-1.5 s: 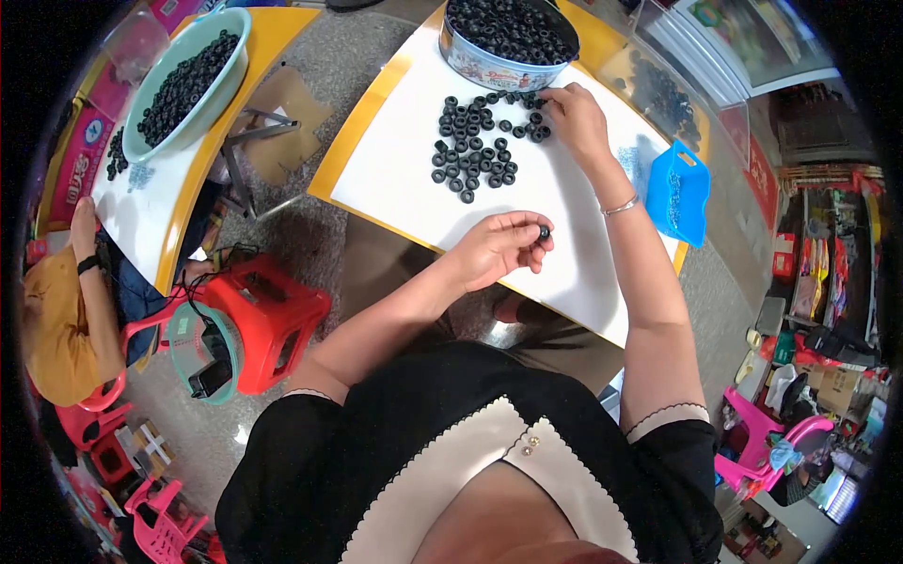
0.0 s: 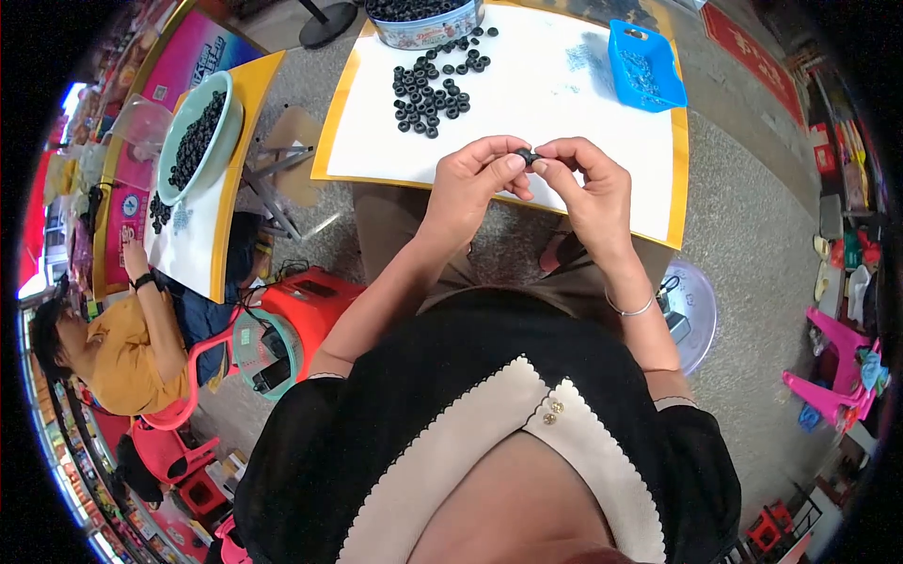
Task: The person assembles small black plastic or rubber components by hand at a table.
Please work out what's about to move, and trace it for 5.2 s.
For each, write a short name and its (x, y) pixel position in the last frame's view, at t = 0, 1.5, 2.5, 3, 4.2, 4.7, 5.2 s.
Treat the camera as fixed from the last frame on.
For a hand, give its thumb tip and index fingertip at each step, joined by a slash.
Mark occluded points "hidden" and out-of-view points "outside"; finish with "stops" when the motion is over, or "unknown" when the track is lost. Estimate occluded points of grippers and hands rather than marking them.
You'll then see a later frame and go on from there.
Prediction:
black plastic wheel: (523, 157) (519, 204) (584, 80) hidden hidden hidden hidden
small black plastic pin: (535, 158) (525, 204) (584, 80) hidden hidden hidden hidden
left hand: (518, 157)/(527, 150) (512, 197)/(532, 212) (509, 168)/(526, 173) (479, 137)/(495, 140) (443, 60)/(444, 53) (443, 72)/(449, 63) (458, 57)/(463, 55)
right hand: (546, 165)/(543, 154) (518, 220)/(525, 194) (584, 92)/(584, 71) outside (474, 45)/(474, 45) (493, 63)/(485, 62) (515, 64)/(505, 61)

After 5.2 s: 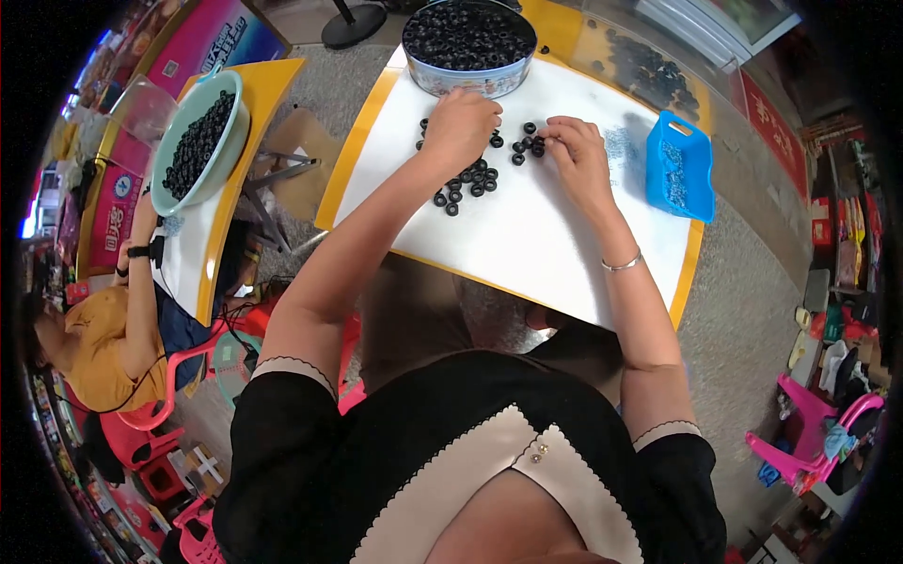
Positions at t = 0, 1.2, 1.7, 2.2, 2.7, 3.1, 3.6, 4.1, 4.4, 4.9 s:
black plastic wheel: hidden (576, 139) (568, 172) (559, 206) (558, 203) (558, 205) hidden hidden hidden hidden
left hand: (495, 117)/(499, 115) (543, 194)/(546, 192) (564, 134)/(561, 128) (548, 196)/(558, 192) (547, 200)/(558, 188) (550, 198)/(560, 191) (567, 207)/(567, 204) stops
right hand: (553, 141)/(544, 134) (613, 249)/(614, 240) (606, 249)/(608, 241) (608, 251)/(611, 240) (602, 195)/(601, 187) (599, 198)/(601, 193) (580, 214)/(581, 205) (581, 213)/(578, 206) (576, 215)/(577, 208) (600, 209)/(597, 200)

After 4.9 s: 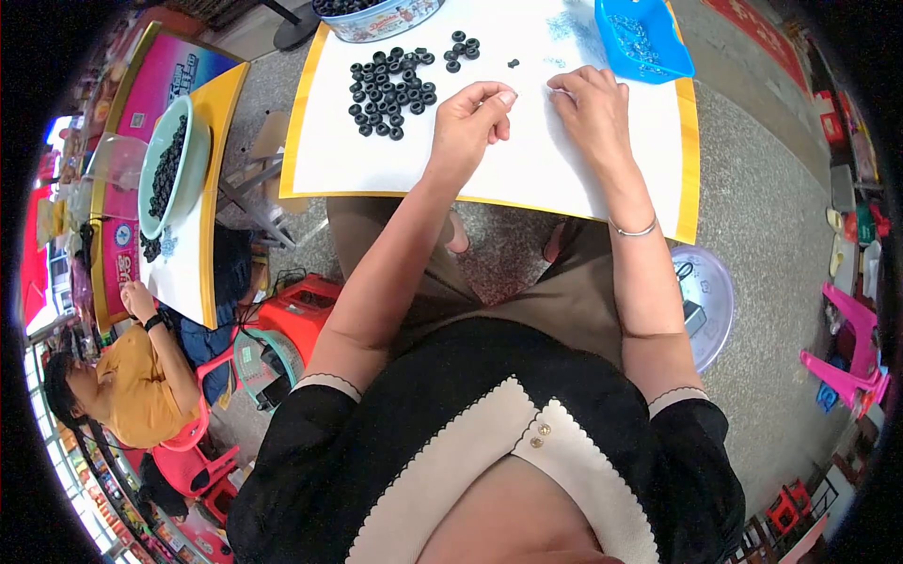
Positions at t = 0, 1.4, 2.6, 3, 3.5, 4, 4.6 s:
black plastic wheel: hidden (509, 97) (497, 87) (515, 165) (516, 181) (512, 187) (525, 220)
small black plastic pin: hidden hidden (581, 125) (537, 159) (525, 181) (528, 184) hidden
left hand: (511, 96)/(516, 98) (504, 102)/(510, 84) (487, 89)/(498, 76) (503, 164)/(519, 144) (510, 181)/(525, 158) (511, 188)/(522, 163) (517, 210)/(541, 203)
right hand: (563, 94)/(556, 85) (530, 99)/(532, 94) (590, 130)/(593, 121) (547, 168)/(545, 152) (539, 190)/(539, 181) (532, 198)/(534, 187) (521, 233)/(536, 208)

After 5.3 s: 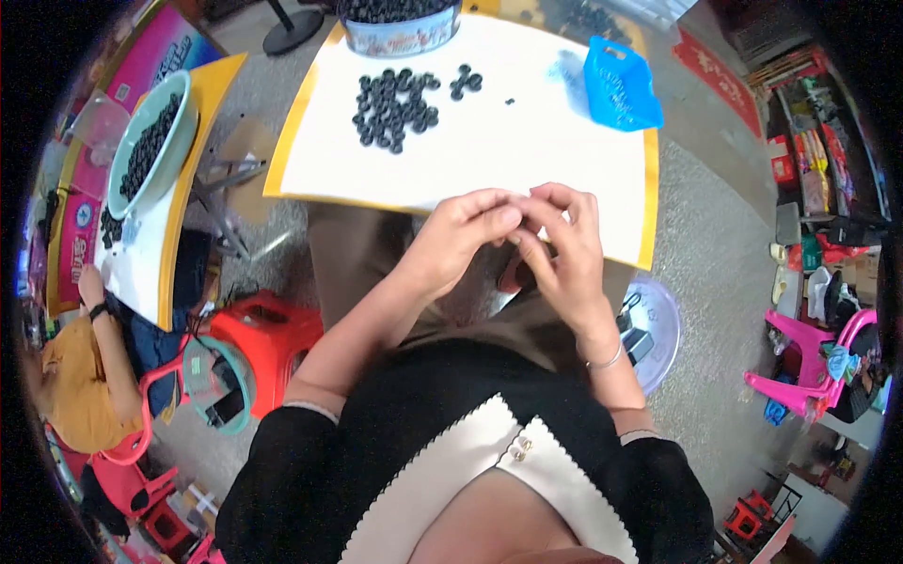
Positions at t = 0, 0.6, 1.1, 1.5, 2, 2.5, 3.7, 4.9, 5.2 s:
black plastic wheel: (590, 42) outside hidden hidden hidden hidden hidden hidden hidden
small black plastic pin: (509, 102) (509, 102) (509, 102) (509, 102) (509, 102) (509, 102) (509, 102) (502, 179) (507, 177)
black plastic wheel: (476, 78) (476, 78) (476, 79) (476, 130) (481, 178) (468, 169) (470, 170) (487, 186) (482, 180)
left hand: (515, 211)/(531, 207) (483, 175)/(497, 169) (472, 168)/(489, 163) (460, 154)/(478, 150) (472, 168)/(486, 170) (457, 158)/(476, 162) (460, 163)/(480, 160) (478, 173)/(492, 168) (474, 170)/(491, 165)
right hand: (520, 235)/(522, 201) outside (488, 84)/(480, 73) (493, 133)/(482, 124) (562, 142)/(564, 131) (507, 168)/(508, 160) (526, 99)/(522, 90) (517, 189)/(511, 175) (517, 182)/(514, 171)

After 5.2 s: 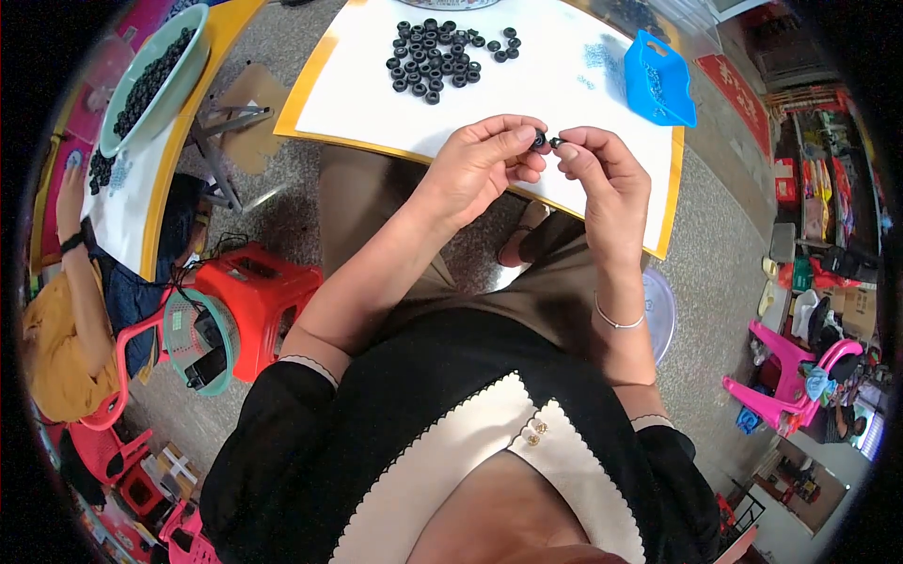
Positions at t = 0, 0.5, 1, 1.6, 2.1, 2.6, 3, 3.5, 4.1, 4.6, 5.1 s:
black plastic wheel: (538, 140) (544, 144) hidden hidden (541, 153) (550, 161) (556, 162) hidden hidden (544, 146) (579, 113)
left hand: (525, 129)/(541, 128) (532, 136)/(547, 135) (534, 141)/(546, 136) (537, 155)/(554, 175) (527, 136)/(555, 153) (536, 145)/(562, 150) (546, 154)/(570, 162) (556, 170)/(572, 178) (516, 119)/(544, 140) (533, 142)/(552, 137) (517, 135)/(530, 135)
right hand: (568, 149)/(564, 138) (558, 157)/(562, 143) (550, 156)/(555, 147) (538, 177)/(549, 154) (560, 161)/(552, 137) (551, 174)/(553, 150) (565, 169)/(556, 132) (561, 178)/(555, 159) (537, 165)/(547, 129) (551, 160)/(554, 131) (576, 130)/(587, 106)

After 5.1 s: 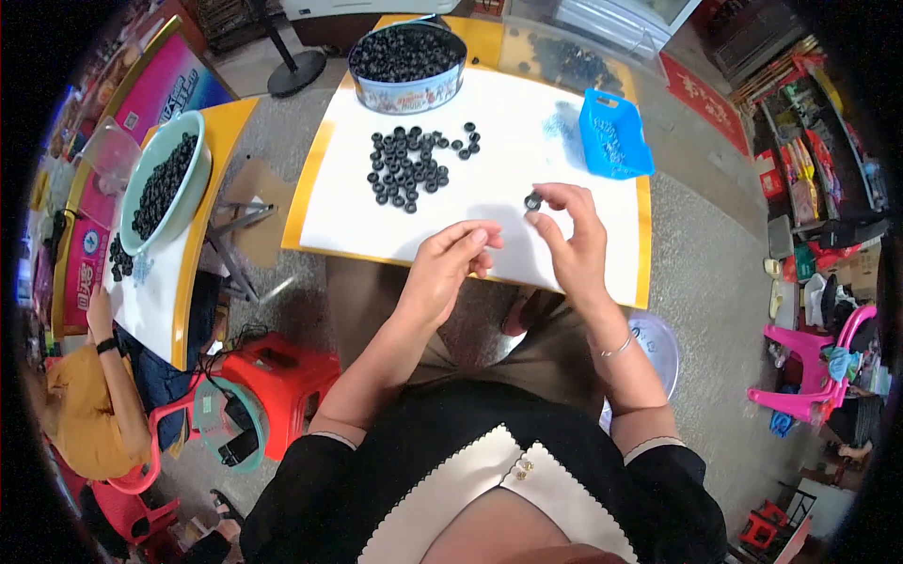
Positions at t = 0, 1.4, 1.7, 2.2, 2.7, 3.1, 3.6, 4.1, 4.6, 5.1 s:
black plastic wheel: hidden (474, 145) (474, 145) (474, 145) (474, 145) (474, 145) (481, 142) (487, 141) (507, 179) (505, 173)
left hand: (483, 233)/(496, 229) (444, 193)/(442, 201) (412, 182)/(452, 209) (324, 227)/(468, 200) (274, 245)/(372, 199) (347, 188)/(358, 192) (401, 236)/(391, 214) (489, 147)/(488, 135) (506, 177)/(504, 172) (505, 172)/(505, 168)
right hand: (533, 218)/(540, 193) (486, 145)/(478, 133) (484, 152)/(476, 142) (482, 154)/(476, 143) (483, 154)/(475, 144) (480, 155)/(473, 145) (491, 149)/(482, 136) (500, 141)/(488, 135) (542, 128)/(538, 121) (535, 151)/(532, 146)

